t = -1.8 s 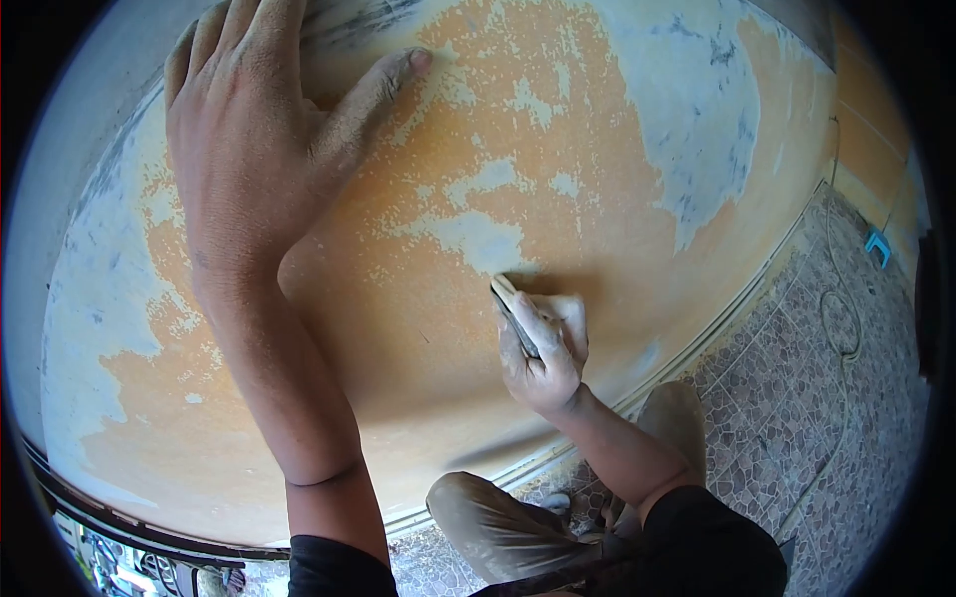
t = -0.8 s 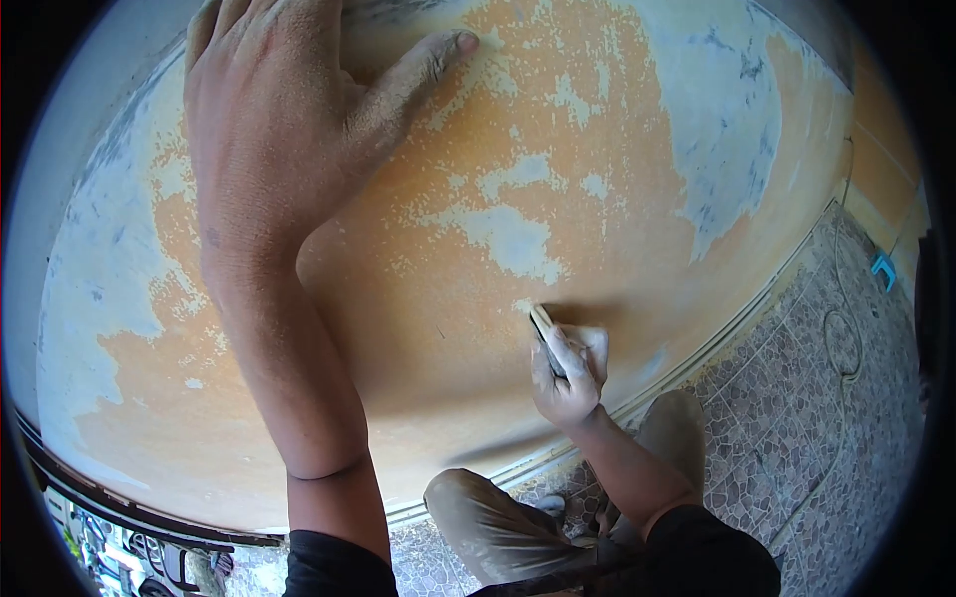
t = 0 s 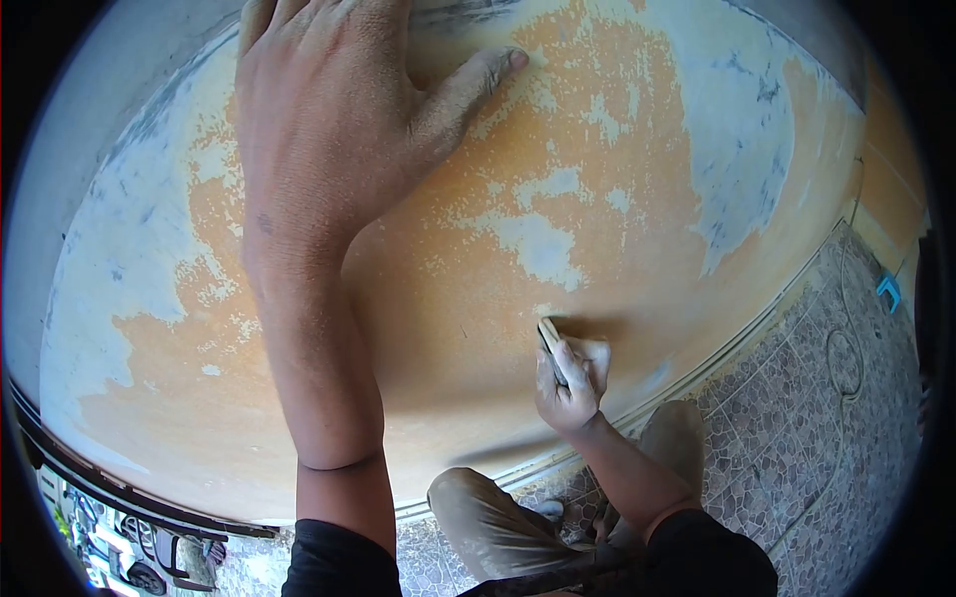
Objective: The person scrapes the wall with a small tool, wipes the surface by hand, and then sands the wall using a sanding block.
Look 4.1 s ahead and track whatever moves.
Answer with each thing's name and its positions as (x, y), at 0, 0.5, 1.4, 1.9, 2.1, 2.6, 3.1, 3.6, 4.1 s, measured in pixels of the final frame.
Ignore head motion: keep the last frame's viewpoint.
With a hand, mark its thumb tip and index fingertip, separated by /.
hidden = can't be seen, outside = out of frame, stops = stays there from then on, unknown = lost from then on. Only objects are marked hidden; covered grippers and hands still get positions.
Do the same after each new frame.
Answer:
sanding block wrapped in dark sandpaper: (553, 352) (549, 322) (551, 306) (558, 335) (574, 236) (580, 440) (567, 441) (574, 435) (588, 429)
left hand: (496, 46)/outside (495, 44)/outside (519, 53)/outside (500, 54)/outside (512, 31)/outside (503, 44)/outside (591, 329)/(604, 259) (683, 267)/(707, 195) (628, 330)/(660, 271)
right hand: (545, 349)/(558, 335) (535, 326)/(558, 294) (542, 300)/(553, 272) (542, 319)/(560, 292) (555, 232)/(583, 180) (575, 446)/(586, 418) (561, 449)/(572, 423) (569, 444)/(580, 419) (582, 437)/(597, 413)

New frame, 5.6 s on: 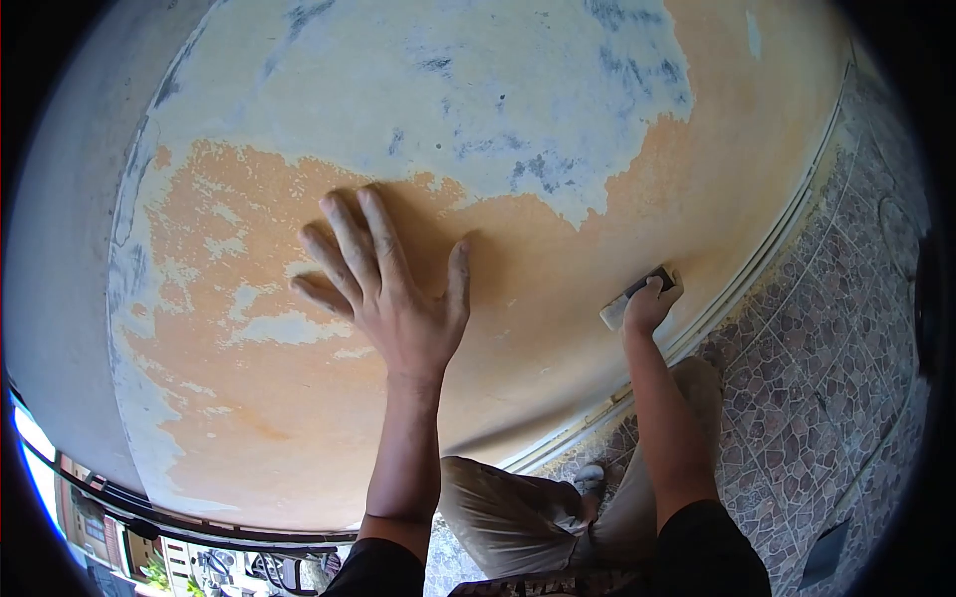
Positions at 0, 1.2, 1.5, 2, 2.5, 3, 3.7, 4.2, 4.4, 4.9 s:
sanding block wrapped in dark sandpaper: (636, 296) (633, 298) (617, 324) hidden hidden hidden (599, 431) (612, 414) stops
left hand: (458, 241)/(360, 193) (229, 175)/(145, 135) (152, 193)/(120, 193) (151, 200)/(118, 203) (135, 195)/(123, 199) (147, 192)/(120, 206) (365, 306)/(287, 301) (340, 303)/(271, 288) (354, 312)/(277, 298) (238, 268)/(158, 271)
right hand: (656, 278)/(673, 271) (654, 279)/(673, 270) (619, 312)/(651, 296) (592, 509)/(602, 499) (586, 512)/(601, 509) (609, 468)/(622, 467) (567, 435)/(573, 428) (579, 410)/(588, 406) (579, 411)/(589, 406) (576, 418)/(586, 407)

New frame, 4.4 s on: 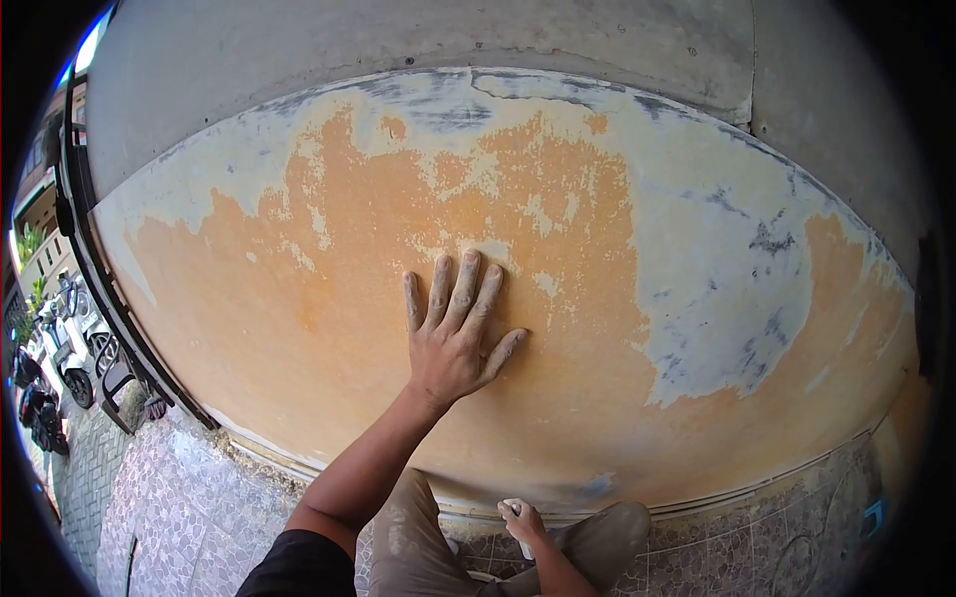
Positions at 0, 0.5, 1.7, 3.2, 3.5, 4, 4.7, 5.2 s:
left hand: (518, 332)/(492, 268) (517, 230)/(467, 142) (459, 188)/(402, 107) (419, 168)/(354, 94) (349, 175)/(299, 124) (291, 229)/(251, 191) (290, 288)/(251, 272) (501, 209)/(448, 128)

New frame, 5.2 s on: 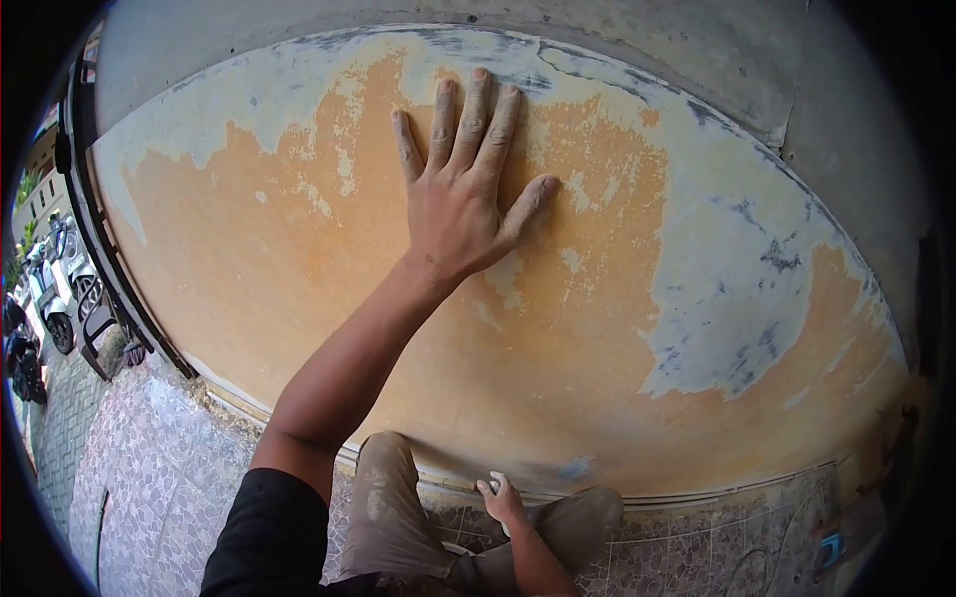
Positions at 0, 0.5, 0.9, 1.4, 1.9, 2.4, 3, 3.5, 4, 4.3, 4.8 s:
sanding block wrapped in dark sandpaper: (497, 491) (498, 493) (504, 504) (693, 295) (570, 103) (551, 116) (580, 143) (582, 169) (571, 165) (523, 71) (539, 79)
left hand: (543, 179)/(506, 91) (571, 223)/(549, 123) (527, 66)/outside (460, 56)/(414, 8) (443, 51)/(404, 19) (448, 52)/(409, 22) (433, 42)/(403, 26) (437, 65)/(419, 18) (415, 64)/(397, 30) (419, 59)/(397, 20) (424, 60)/(400, 24)
right hand: (478, 481)/(493, 472) (478, 481)/(493, 474) (503, 478)/(506, 470) (680, 303)/(705, 271) (564, 114)/(544, 74) (569, 129)/(523, 99) (570, 145)/(554, 108) (582, 178)/(569, 134) (571, 176)/(553, 122) (528, 91)/(508, 31) (538, 96)/(527, 35)

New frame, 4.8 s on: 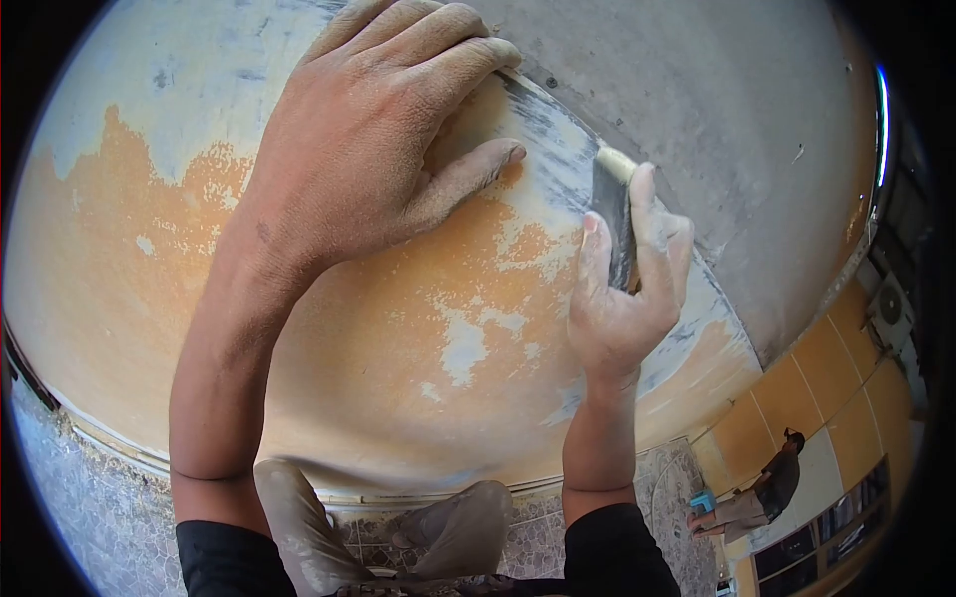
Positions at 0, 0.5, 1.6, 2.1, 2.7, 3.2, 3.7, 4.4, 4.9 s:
sanding block wrapped in dark sandpaper: (614, 218) (593, 237) (560, 313) (561, 318) (610, 252) (623, 221) (601, 236) (578, 289) (591, 284)
left hand: (525, 149)/(498, 55) (515, 148)/(511, 61) (504, 140)/(526, 60) (508, 141)/(513, 50) (525, 148)/(515, 60) (541, 153)/(529, 64) (514, 140)/(506, 56) (526, 146)/(518, 59) (507, 146)/(531, 58)
right hand: (592, 223)/(634, 169) (570, 241)/(617, 190) (540, 300)/(589, 264) (539, 311)/(588, 282) (588, 245)/(648, 206) (597, 216)/(657, 170) (576, 230)/(637, 183) (545, 290)/(604, 255) (561, 282)/(614, 248)

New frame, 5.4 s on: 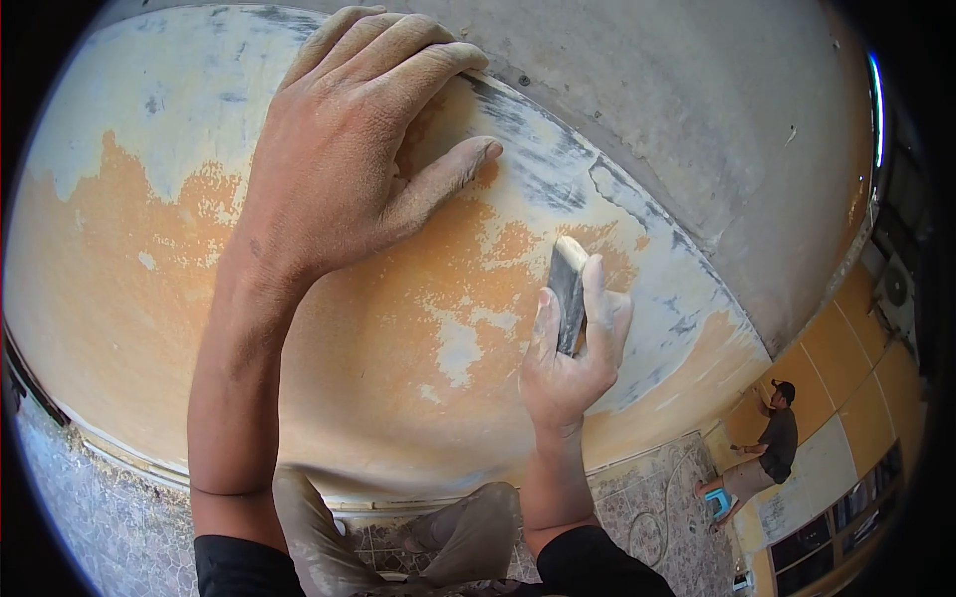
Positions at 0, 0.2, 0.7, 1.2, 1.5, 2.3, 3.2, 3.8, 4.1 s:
sanding block wrapped in dark sandpaper: (568, 294) (586, 231) (605, 250) (622, 250) (517, 238) (590, 241) (596, 225) (588, 262) (467, 380)
left hand: (474, 139)/(492, 59) (475, 143)/(490, 63) (485, 137)/(484, 59) (484, 153)/(465, 63) (481, 144)/(488, 59) (478, 135)/(480, 59) (480, 137)/(480, 59) (490, 146)/(490, 70) (485, 148)/(491, 69)
right hand: (546, 285)/(591, 244) (565, 228)/(614, 173) (590, 245)/(611, 224) (613, 258)/(634, 231) (545, 248)/(535, 225) (586, 252)/(606, 222) (575, 225)/(611, 193) (565, 266)/(605, 239) (468, 383)/(474, 371)

